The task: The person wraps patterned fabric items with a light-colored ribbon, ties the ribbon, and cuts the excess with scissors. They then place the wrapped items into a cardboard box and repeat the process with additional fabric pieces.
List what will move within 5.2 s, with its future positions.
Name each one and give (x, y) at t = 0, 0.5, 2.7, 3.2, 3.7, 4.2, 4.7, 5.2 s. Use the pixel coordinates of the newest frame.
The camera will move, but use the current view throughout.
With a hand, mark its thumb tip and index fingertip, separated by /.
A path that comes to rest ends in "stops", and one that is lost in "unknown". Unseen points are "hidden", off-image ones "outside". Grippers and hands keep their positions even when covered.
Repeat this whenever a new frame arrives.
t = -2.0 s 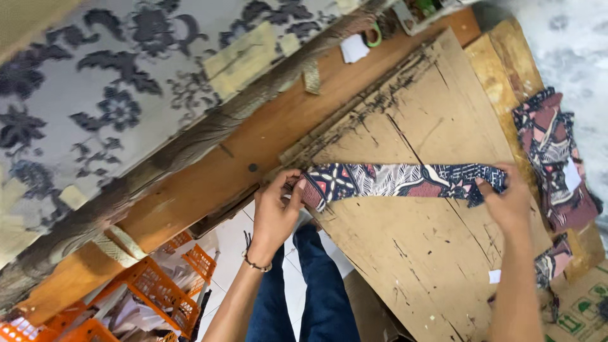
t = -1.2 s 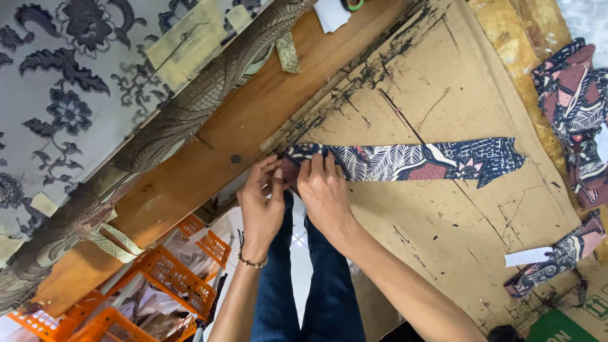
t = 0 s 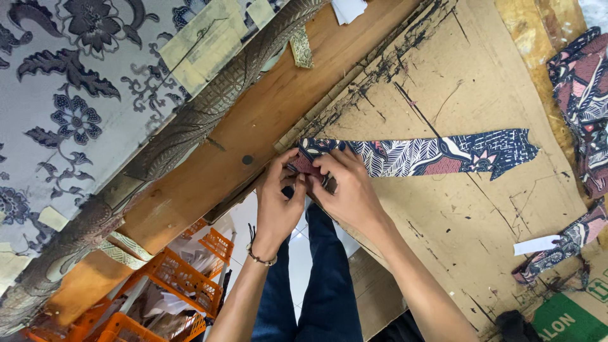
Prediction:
navy and maroon batik fabric strip: (410, 157) (435, 152) hidden hidden hidden hidden hidden hidden
navy and maroon batik fabric strip: hidden (318, 137) (318, 137) (318, 137) (318, 137) (400, 174) (407, 173) (416, 168)
left hand: (303, 176)/(298, 149) (361, 172)/(355, 164) outside outside (4, 144)/outside (282, 187)/(270, 174) (290, 181)/(280, 180) (354, 207)/(349, 195)
right hand: (314, 178)/(318, 169) (343, 201)/(354, 188) unknown

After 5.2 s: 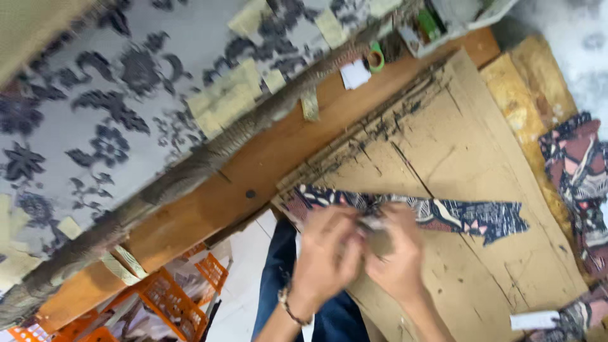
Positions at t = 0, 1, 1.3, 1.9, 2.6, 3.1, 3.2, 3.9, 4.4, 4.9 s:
navy and maroon batik fabric strip: (418, 211) hidden hidden hidden (170, 1) stops
small white interfacing piece: hidden hidden hidden hidden hidden outside (366, 17) hidden hidden hidden
left hand: (360, 240)/(356, 228) (4, 144)/outside (7, 135)/outside (31, 131)/outside (340, 188)/(324, 169) (367, 61)/(345, 16) (353, 52)/(339, 20) (229, 41)/(226, 53) (200, 19)/(190, 14) (199, 24)/(187, 8)
right hand: (365, 234)/(375, 214) outside outside outside outside outside (379, 25)/(377, 16) outside outside outside

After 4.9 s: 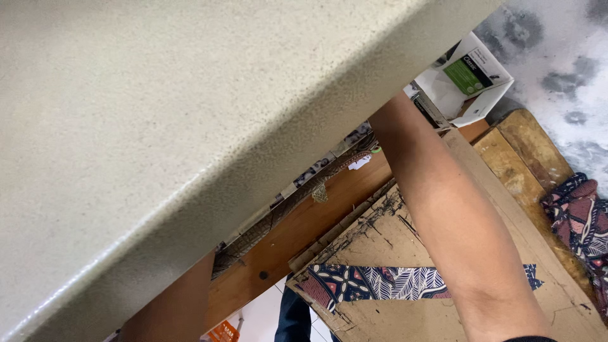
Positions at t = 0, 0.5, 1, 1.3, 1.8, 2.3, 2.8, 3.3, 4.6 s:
small white interfacing piece: hidden hidden hidden (476, 52) (331, 229) (275, 288) (242, 317) (186, 310) hidden
left hand: (230, 142)/(217, 128) (286, 122)/(269, 97) (425, 144)/(419, 102) (427, 139)/(415, 121) (330, 228)/(343, 227) (275, 294)/(286, 283) (225, 320)/(245, 309) outside/(162, 334) outside
right hand: (316, 30)/(317, 15) (409, 26)/(410, 17) (439, 64)/(432, 63) (499, 66)/(494, 63) (379, 243)/(386, 198) (288, 300)/(295, 300) (253, 323)/(250, 335) (208, 302)/(192, 309) (114, 234)/(119, 211)

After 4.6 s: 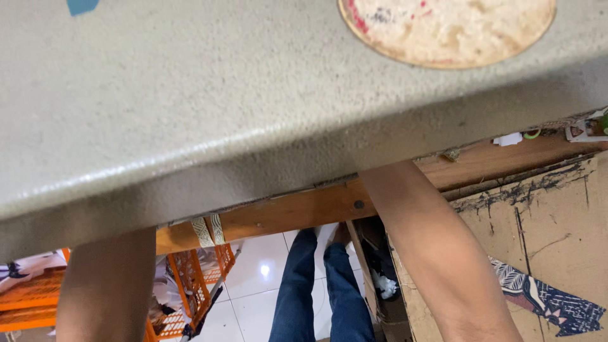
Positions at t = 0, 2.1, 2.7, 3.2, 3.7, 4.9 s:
left hand: (148, 104)/(149, 104) (223, 116)/(215, 111) (177, 88)/(167, 81) (184, 77)/(172, 75) (353, 184)/(335, 177) (487, 244)/(481, 208)
right hand: (301, 87)/(309, 70) (537, 16)/(557, 7) outside unknown

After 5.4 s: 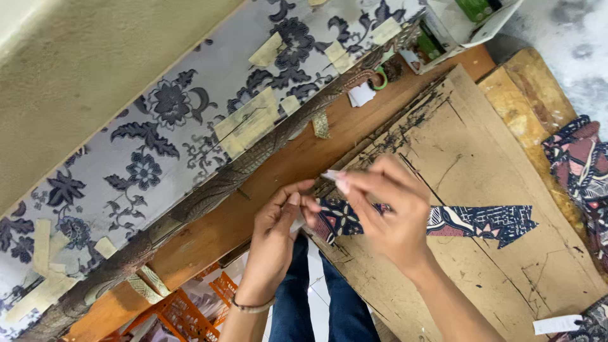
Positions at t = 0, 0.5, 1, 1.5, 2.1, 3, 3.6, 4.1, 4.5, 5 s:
small white interfacing piece: (332, 176) (281, 156) (291, 23) hidden hidden hidden hidden hidden hidden hidden
left hand: (295, 195)/(315, 188) (276, 150)/(289, 165) (287, 41)/(292, 61) (261, 46)/(254, 60) (228, 56)/(221, 67) (267, 39)/(266, 72) (239, 46)/(216, 58) (188, 5)/(206, 20) outside (189, 5)/(219, 9)
right hand: (343, 191)/(337, 180) (304, 178)/(298, 144) (298, 37)/(296, 38) outside outside outside outside outside outside outside

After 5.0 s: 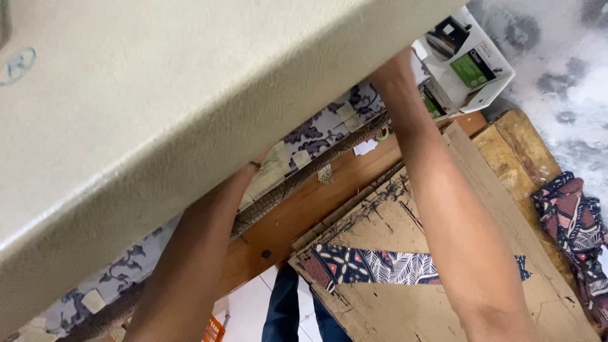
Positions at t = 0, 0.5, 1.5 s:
small white interfacing piece: hidden (228, 213) (97, 303)
left hand: (221, 73)/(248, 76) (211, 196)/(227, 169) (84, 302)/(86, 287)
right hand: (358, 17)/(358, 16) (240, 224)/(247, 200) (95, 319)/(91, 282)

